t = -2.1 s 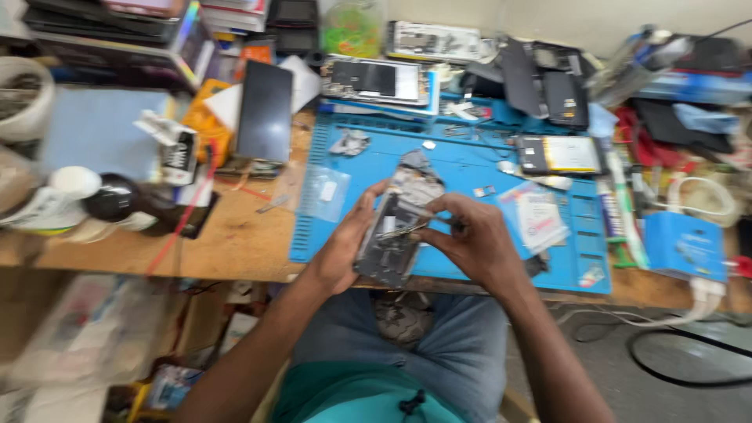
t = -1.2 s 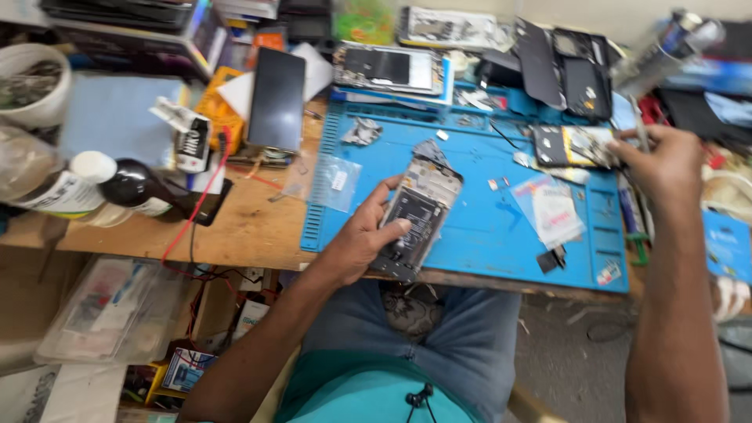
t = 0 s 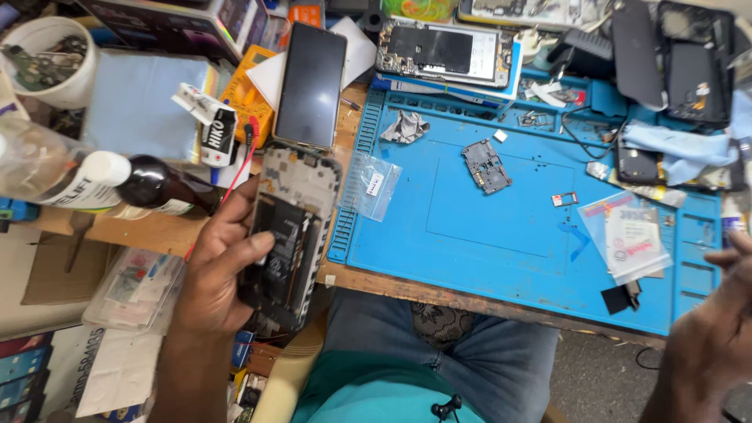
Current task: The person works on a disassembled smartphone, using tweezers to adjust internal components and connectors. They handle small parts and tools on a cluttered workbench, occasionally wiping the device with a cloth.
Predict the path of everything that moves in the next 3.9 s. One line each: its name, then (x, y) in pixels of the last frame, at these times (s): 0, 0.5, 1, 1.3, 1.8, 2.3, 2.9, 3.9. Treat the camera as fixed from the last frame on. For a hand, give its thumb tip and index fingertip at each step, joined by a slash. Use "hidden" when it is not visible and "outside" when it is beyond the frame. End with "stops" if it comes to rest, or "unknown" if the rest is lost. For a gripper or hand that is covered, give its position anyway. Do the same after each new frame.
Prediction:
disassembled smartphone with exposed battery: (288, 235) (264, 245) (414, 237) (386, 254) (343, 229) (416, 206) (433, 208) (426, 214)
left hand: (265, 240)/(275, 178) (264, 242)/(262, 184) (397, 233)/(406, 188) (368, 254)/(378, 207) (331, 228)/(341, 188) (405, 200)/(415, 161) (419, 214)/(432, 172) (418, 211)/(425, 168)

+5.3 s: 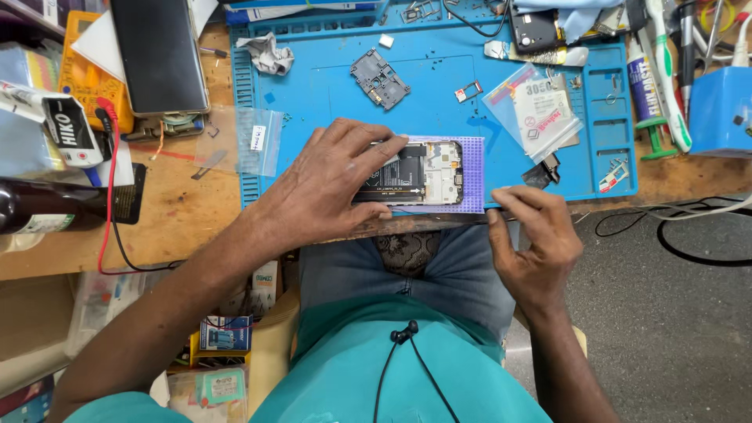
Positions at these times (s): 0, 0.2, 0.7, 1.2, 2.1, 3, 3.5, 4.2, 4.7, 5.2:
purple grid pad: (432, 175) (431, 176) (423, 177) (409, 178) (416, 179) (411, 177) stops
flat metal scalpel tool: hidden hidden hidden hidden hidden hidden hidden (659, 47) (686, 72) (724, 107)
left hand: (383, 221)/(398, 138) (382, 215)/(396, 135) (381, 204)/(387, 136) (324, 228)/(337, 197) (355, 233)/(390, 203) (401, 173)/(432, 134) (385, 198)/(382, 147) (380, 202)/(376, 151) (384, 201)/(391, 147) (407, 201)/(416, 135)
right hand: (488, 211)/(495, 192) (476, 218)/(480, 200) (439, 219)/(443, 199) (443, 203)/(443, 192) (440, 207)/(441, 194) (448, 201)/(462, 175) (481, 193)/(498, 173) (686, 117)/(685, 98) (634, 84)/(647, 38) (615, 158)/(669, 88)

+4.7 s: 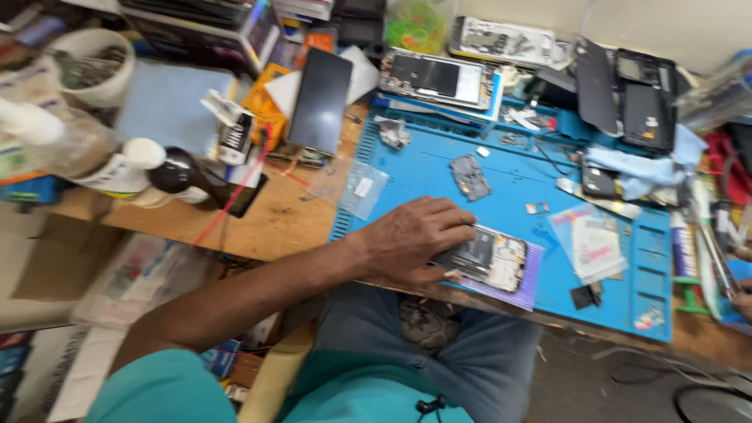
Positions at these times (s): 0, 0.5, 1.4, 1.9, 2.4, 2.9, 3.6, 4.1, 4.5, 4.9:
disassembled smartphone with exposed battery: (476, 255) (470, 253) (462, 255) (462, 255) (462, 255) (462, 255) (462, 255) (464, 255) (459, 255) (451, 254)
flat metal scalpel tool: (732, 259) outside (677, 242) stops
clear zip bag with red stripe: (587, 243) (587, 243) (591, 246) (536, 230) (533, 237) (541, 238) (552, 214) (580, 232) stops
left hand: (448, 277)/(470, 234) (474, 283)/(498, 232) (503, 227)/(514, 208) (518, 201)/(512, 214) (506, 201)/(511, 213) (511, 213)/(508, 208) (514, 207)/(510, 197) (472, 270)/(489, 226) (454, 254)/(458, 245) (423, 241)/(462, 226)
right hand: (677, 252)/(693, 219) (661, 309)/(715, 265) (605, 260)/(635, 227) (555, 249)/(569, 226) (551, 253)/(565, 230) (562, 254)/(572, 250) (564, 235)/(582, 219) (674, 276)/(693, 260) (678, 287)/(687, 268) (700, 286)/(713, 267)

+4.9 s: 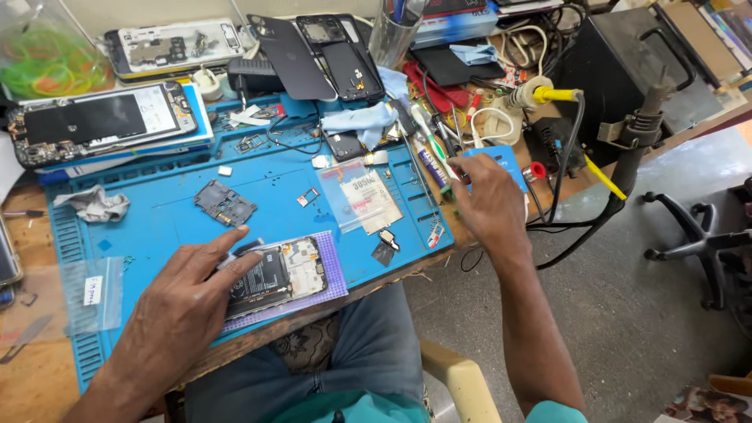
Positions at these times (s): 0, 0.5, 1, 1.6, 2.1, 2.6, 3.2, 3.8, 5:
flat metal scalpel tool: (419, 174) (408, 201) (396, 228) (373, 259) (360, 268) (349, 253) (347, 256) (344, 253) (332, 253)
left hand: (223, 289)/(252, 252) (246, 289)/(248, 257) (280, 318)/(262, 257) (266, 327)/(260, 263) stops
right hand: (451, 184)/(451, 165) (437, 188)/(431, 164) (394, 231)/(401, 220) (363, 264)/(364, 251) (383, 278)/(372, 259) (371, 262)/(352, 244) (367, 263)/(353, 249) (370, 256)/(351, 243) (363, 259)/(341, 243)

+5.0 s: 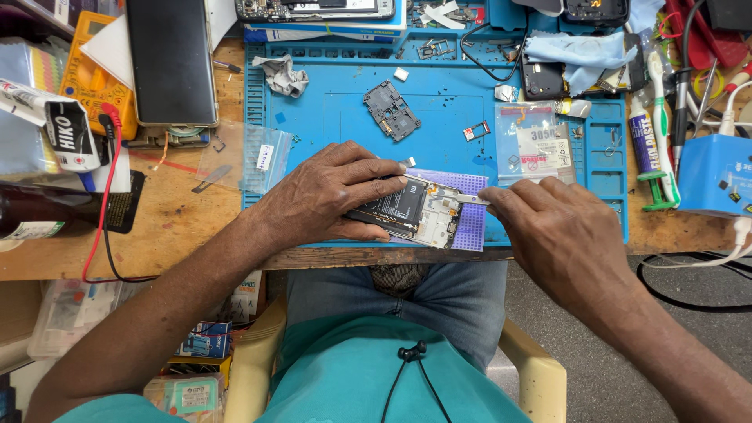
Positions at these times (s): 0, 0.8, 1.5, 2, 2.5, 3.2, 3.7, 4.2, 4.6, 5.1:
flat metal scalpel tool: (479, 201) (474, 204) (464, 199) (458, 201) (454, 196) (450, 199) (445, 200) stops
left hand: (383, 242)/(400, 182) (382, 241)/(401, 180) (382, 243)/(402, 182) (380, 245)/(401, 183) (380, 245)/(401, 183) (381, 251)/(412, 193) (376, 248)/(414, 201) (370, 232)/(401, 227) (372, 246)/(412, 196) (370, 241)/(408, 196)
right hand: (506, 219)/(489, 193) (492, 223)/(477, 199) (479, 214)/(473, 194) (467, 214)/(461, 193) (472, 210)/(457, 193) (472, 222)/(457, 200) (466, 219)/(451, 200) (463, 217)/(452, 196) (456, 215)/(450, 197) (463, 219)/(453, 196)

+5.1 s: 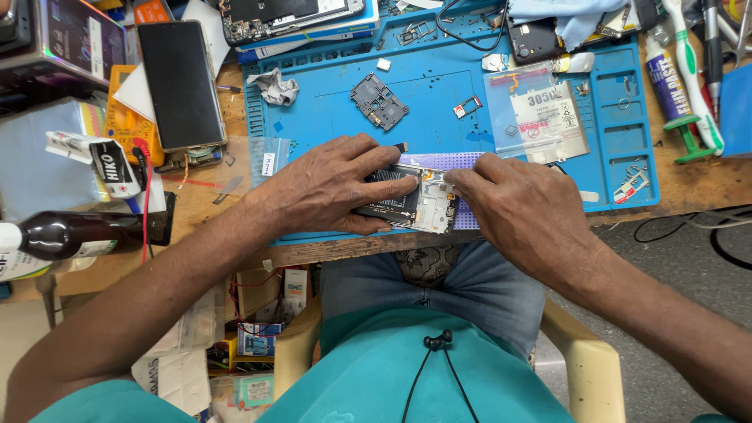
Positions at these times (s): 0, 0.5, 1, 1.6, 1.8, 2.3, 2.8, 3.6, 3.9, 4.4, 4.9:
flat metal scalpel tool: (447, 179) (447, 178) (464, 178) (461, 175) (461, 175) (461, 173) (464, 169) (464, 170) (463, 170) (461, 171) (457, 170)
left hand: (383, 232)/(414, 183) (388, 235)/(416, 182) (390, 231)/(417, 181) (394, 231)/(421, 181) stops
right hand: (471, 198)/(458, 176) (472, 196)/(461, 182) (467, 185)/(462, 168) (483, 190)/(472, 170) (488, 187)/(474, 171) (488, 190)/(465, 166) (475, 174)/(464, 167) (483, 178)/(465, 167) (484, 180)/(465, 170) (479, 180)/(466, 171) (485, 183)/(467, 168)

